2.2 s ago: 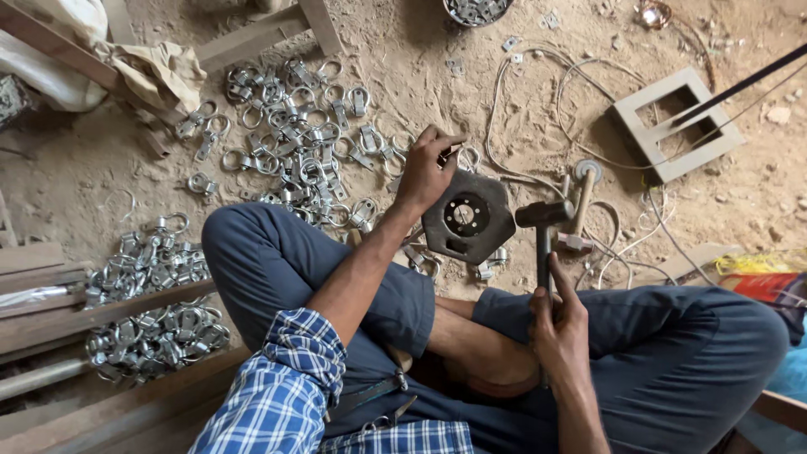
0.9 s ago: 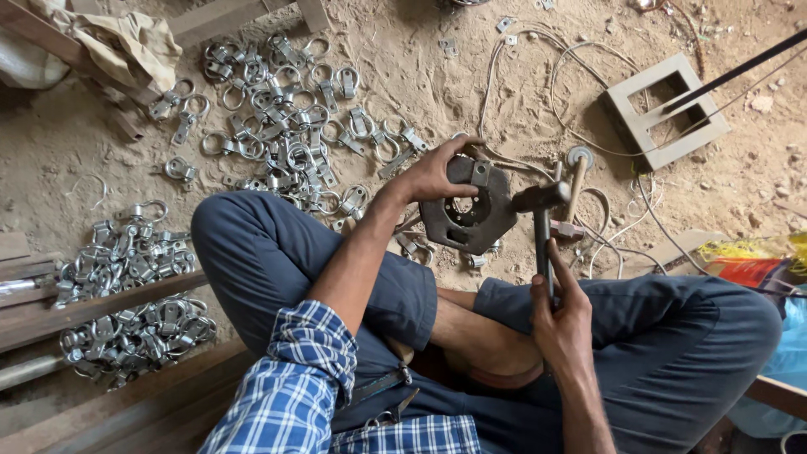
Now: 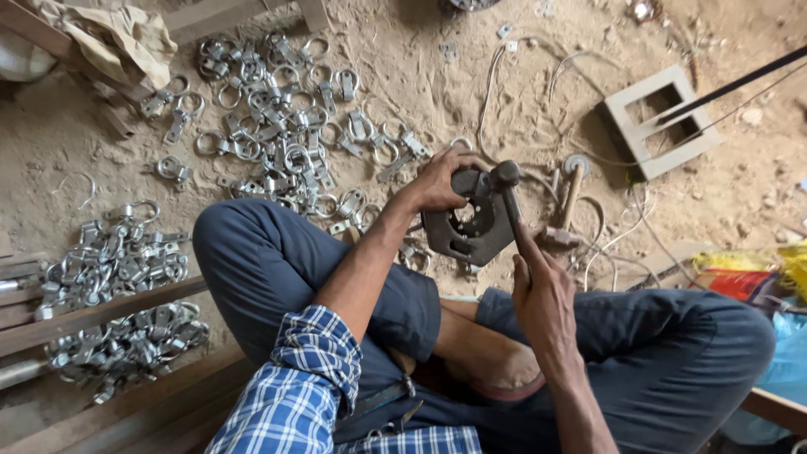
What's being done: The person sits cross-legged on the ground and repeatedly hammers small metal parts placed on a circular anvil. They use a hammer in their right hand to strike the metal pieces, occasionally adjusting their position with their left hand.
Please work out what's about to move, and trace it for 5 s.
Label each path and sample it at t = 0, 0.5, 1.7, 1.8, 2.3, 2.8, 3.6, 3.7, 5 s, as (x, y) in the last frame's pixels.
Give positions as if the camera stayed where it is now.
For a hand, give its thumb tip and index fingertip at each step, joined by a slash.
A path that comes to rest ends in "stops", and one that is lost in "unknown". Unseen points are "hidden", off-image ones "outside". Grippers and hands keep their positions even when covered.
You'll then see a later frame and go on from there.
black-handled sledge hammer: (514, 214) (510, 212) (519, 239) (504, 233) (503, 232) (495, 240) (502, 232) (493, 241) (508, 237)
small bent metal bracket: (477, 184) (471, 183) (451, 197) (449, 194) (449, 197) (440, 198) (444, 192) (442, 198) (425, 173)
left hand: (462, 209)/(482, 169) (462, 210)/(481, 173) (448, 220)/(455, 185) (448, 218)/(453, 185) (448, 221)/(454, 186) (447, 221)/(453, 184) (443, 217)/(449, 178) (446, 221)/(451, 179) (440, 186)/(422, 166)
right hand: (521, 256)/(522, 218) (516, 254)/(517, 214) (516, 280)/(526, 245) (505, 277)/(509, 235) (506, 271)/(507, 233) (503, 275)/(504, 235) (502, 286)/(505, 243) (497, 277)/(499, 238) (511, 278)/(516, 241)

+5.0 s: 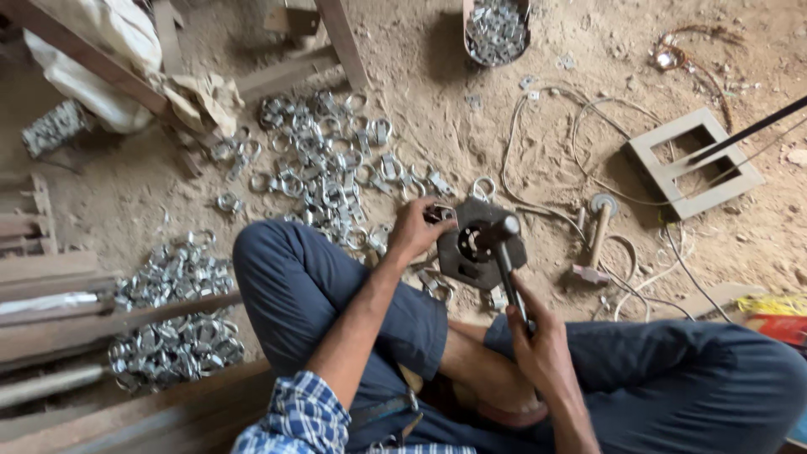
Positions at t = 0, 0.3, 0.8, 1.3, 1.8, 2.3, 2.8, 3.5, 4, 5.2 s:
black-handled sledge hammer: (506, 267) (496, 266) (498, 281) (500, 289) (510, 269) (525, 251) (540, 242) stops
small bent metal bracket: (440, 213) (427, 198) hidden hidden hidden hidden hidden hidden hidden hidden
left hand: (453, 224)/(439, 208) (429, 186)/(429, 190) (512, 61)/(490, 53) (445, 236)/(440, 235) (451, 239)/(452, 243) (449, 236)/(454, 234) (440, 241)/(448, 242) (446, 235)/(442, 242) (449, 236)/(442, 241) (445, 236)/(448, 228)
right hand: (510, 307)/(515, 273) (503, 309)/(504, 272) (500, 316)/(513, 281) (486, 318)/(529, 277) (519, 310)/(536, 258) (558, 250)/(538, 241) (505, 296)/(520, 260) (523, 308)/(540, 278) (525, 300)/(544, 277) (515, 256)/(537, 253)

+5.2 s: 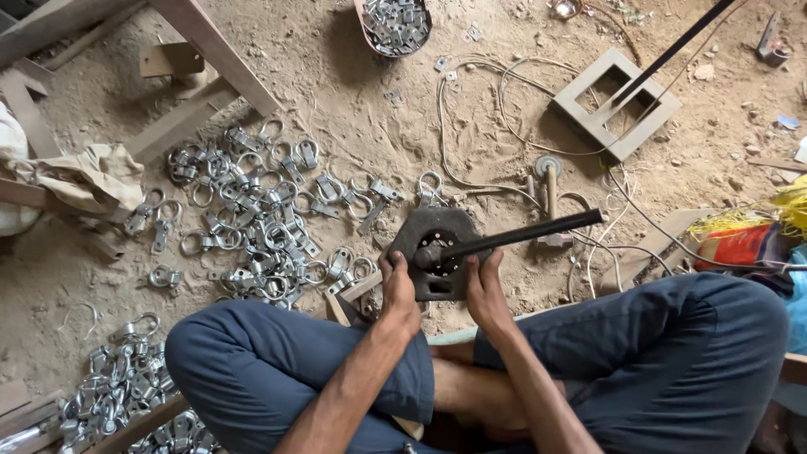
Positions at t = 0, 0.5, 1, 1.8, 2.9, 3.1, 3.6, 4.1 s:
black-handled sledge hammer: (494, 241) (494, 241) (494, 241) (499, 245) (716, 329) (711, 363) (650, 369) (650, 369)
left hand: (395, 251)/(396, 240) (397, 241)/(399, 246) (416, 245)/(399, 238) (410, 248)/(388, 243) (379, 236)/(397, 228) (371, 237)/(392, 227) (350, 239)/(359, 232) (353, 238)/(362, 231)
right hand: (472, 251)/(493, 239) (458, 261)/(482, 242) (457, 258)/(478, 242) (490, 240)/(497, 239) (767, 317)/(739, 296) (760, 353)/(751, 344) outside/(786, 430) outside

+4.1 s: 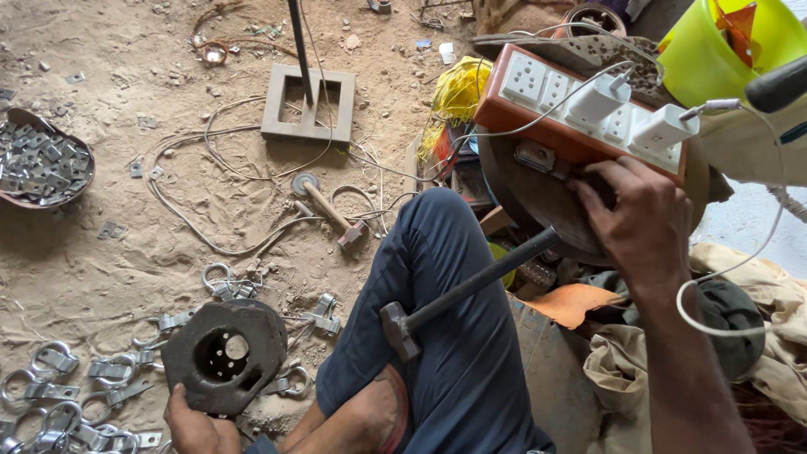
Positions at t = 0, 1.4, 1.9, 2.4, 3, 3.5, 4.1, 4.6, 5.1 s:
steel chisel: outside outside outside outside (380, 396) (339, 284) (335, 285) (294, 291) (294, 300)
left hand: (176, 384)/(186, 367) (187, 355)/(185, 356) (192, 350)/(194, 347) (195, 331)/(183, 342) (259, 334)/(247, 331) (278, 341)/(261, 342) (244, 343)/(244, 309) (264, 344)/(251, 330) (266, 347)/(253, 339)
right hand: (576, 183)/(590, 168) (268, 366)/(257, 357) (263, 370)/(254, 362) outside (338, 448)/(323, 439) (328, 304)/(329, 290) (322, 304)/(316, 286) (273, 308)/(268, 281) (271, 310)/(267, 288)

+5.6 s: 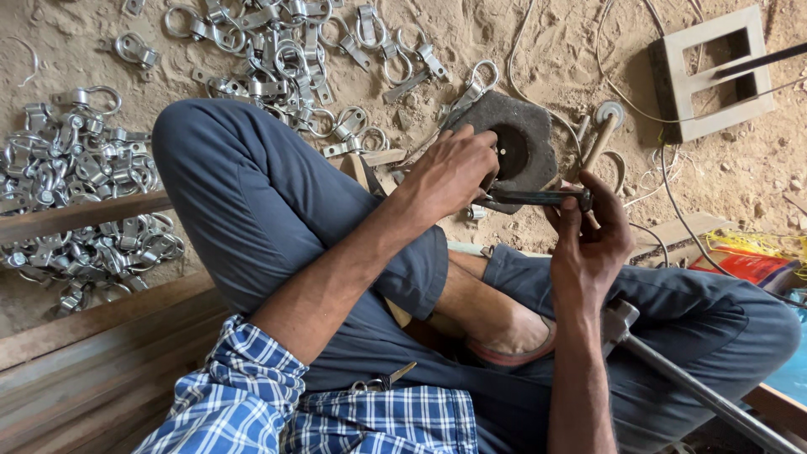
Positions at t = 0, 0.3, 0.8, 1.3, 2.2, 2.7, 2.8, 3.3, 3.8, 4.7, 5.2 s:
black-handled sledge hammer: (671, 371) (671, 371) (682, 362) (658, 358) (590, 279) (607, 263) (615, 265) (635, 260) (636, 254) (664, 282) (721, 294)
steel chisel: (541, 198) (536, 204) (526, 216) (518, 212) (501, 206) (499, 196) (502, 196) (499, 194) (493, 169) (494, 168) (496, 179)
left hand: (474, 186)/(480, 170) (490, 208)/(512, 182) (529, 225)/(534, 208) (525, 220)/(534, 207) (516, 224)/(532, 201) (515, 219)/(527, 188) (517, 216)/(529, 185) (513, 217)/(514, 187) (516, 190)/(507, 160) (515, 195)/(510, 172) (512, 204)/(507, 176)
right hand: (566, 197)/(581, 175) (558, 210)/(574, 185) (667, 349)/(694, 328) (659, 369)/(661, 358) (574, 302)/(590, 265) (585, 285)/(608, 240) (592, 288)/(615, 241) (613, 285)/(635, 238) (611, 281)/(633, 230) (639, 309)/(667, 273) (663, 305)/(685, 276)

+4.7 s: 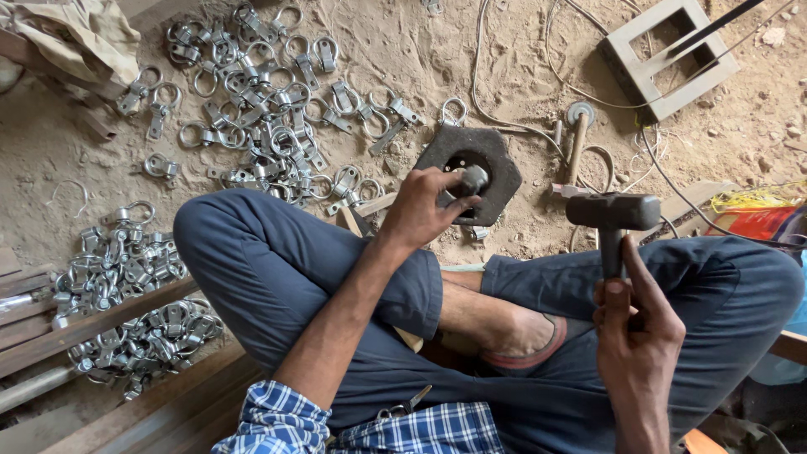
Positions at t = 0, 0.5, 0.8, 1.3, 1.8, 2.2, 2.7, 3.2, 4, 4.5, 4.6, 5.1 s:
black-handled sledge hammer: (613, 252) (618, 247) (544, 220) (538, 246) (528, 241) (628, 265) (753, 259) (659, 254) (606, 281) (604, 270) stops
steel chisel: (462, 185) (467, 196) (470, 193) (465, 211) (465, 205) (467, 206) (468, 205) (467, 201) (456, 197) (443, 193) (455, 203) (431, 396)
left hand: (481, 205)/(474, 186) (483, 214)/(474, 190) (485, 215)/(475, 189) (484, 235)/(474, 206) (493, 234)/(478, 206) (483, 232)/(474, 206) (480, 227)/(474, 203) (479, 231)/(473, 206) (459, 171)/(455, 198) (443, 152)/(450, 183) (458, 180)/(473, 192) (447, 407)/(438, 395)
right hand: (611, 283)/(629, 244) (601, 272)/(612, 242) (550, 248)/(552, 203) (546, 279)/(549, 231) (547, 277)/(541, 229) (567, 285)/(565, 275) (669, 287)/(704, 238) (639, 294)/(683, 252) (603, 288)/(619, 255) (601, 280)/(615, 243) (600, 279)/(617, 240) (595, 280)/(609, 241)

